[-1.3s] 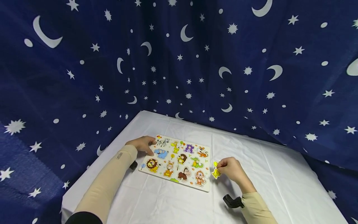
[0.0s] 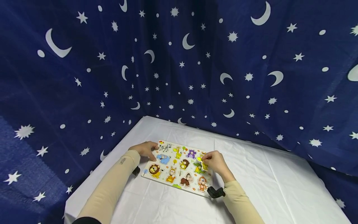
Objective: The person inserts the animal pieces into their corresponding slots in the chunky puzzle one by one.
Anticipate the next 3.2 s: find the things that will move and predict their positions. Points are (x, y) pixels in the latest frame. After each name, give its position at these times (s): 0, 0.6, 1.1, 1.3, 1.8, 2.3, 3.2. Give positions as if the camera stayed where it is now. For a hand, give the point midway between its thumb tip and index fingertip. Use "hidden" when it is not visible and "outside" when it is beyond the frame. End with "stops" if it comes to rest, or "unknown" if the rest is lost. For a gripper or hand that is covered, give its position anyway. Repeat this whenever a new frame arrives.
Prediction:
yellow giraffe puzzle piece: (202, 162) (195, 159) (190, 156) (186, 155) (181, 154) (178, 153) (177, 153)
right hand: (208, 163) (200, 160) (193, 157) (191, 155) (186, 154) (183, 153) (181, 153)

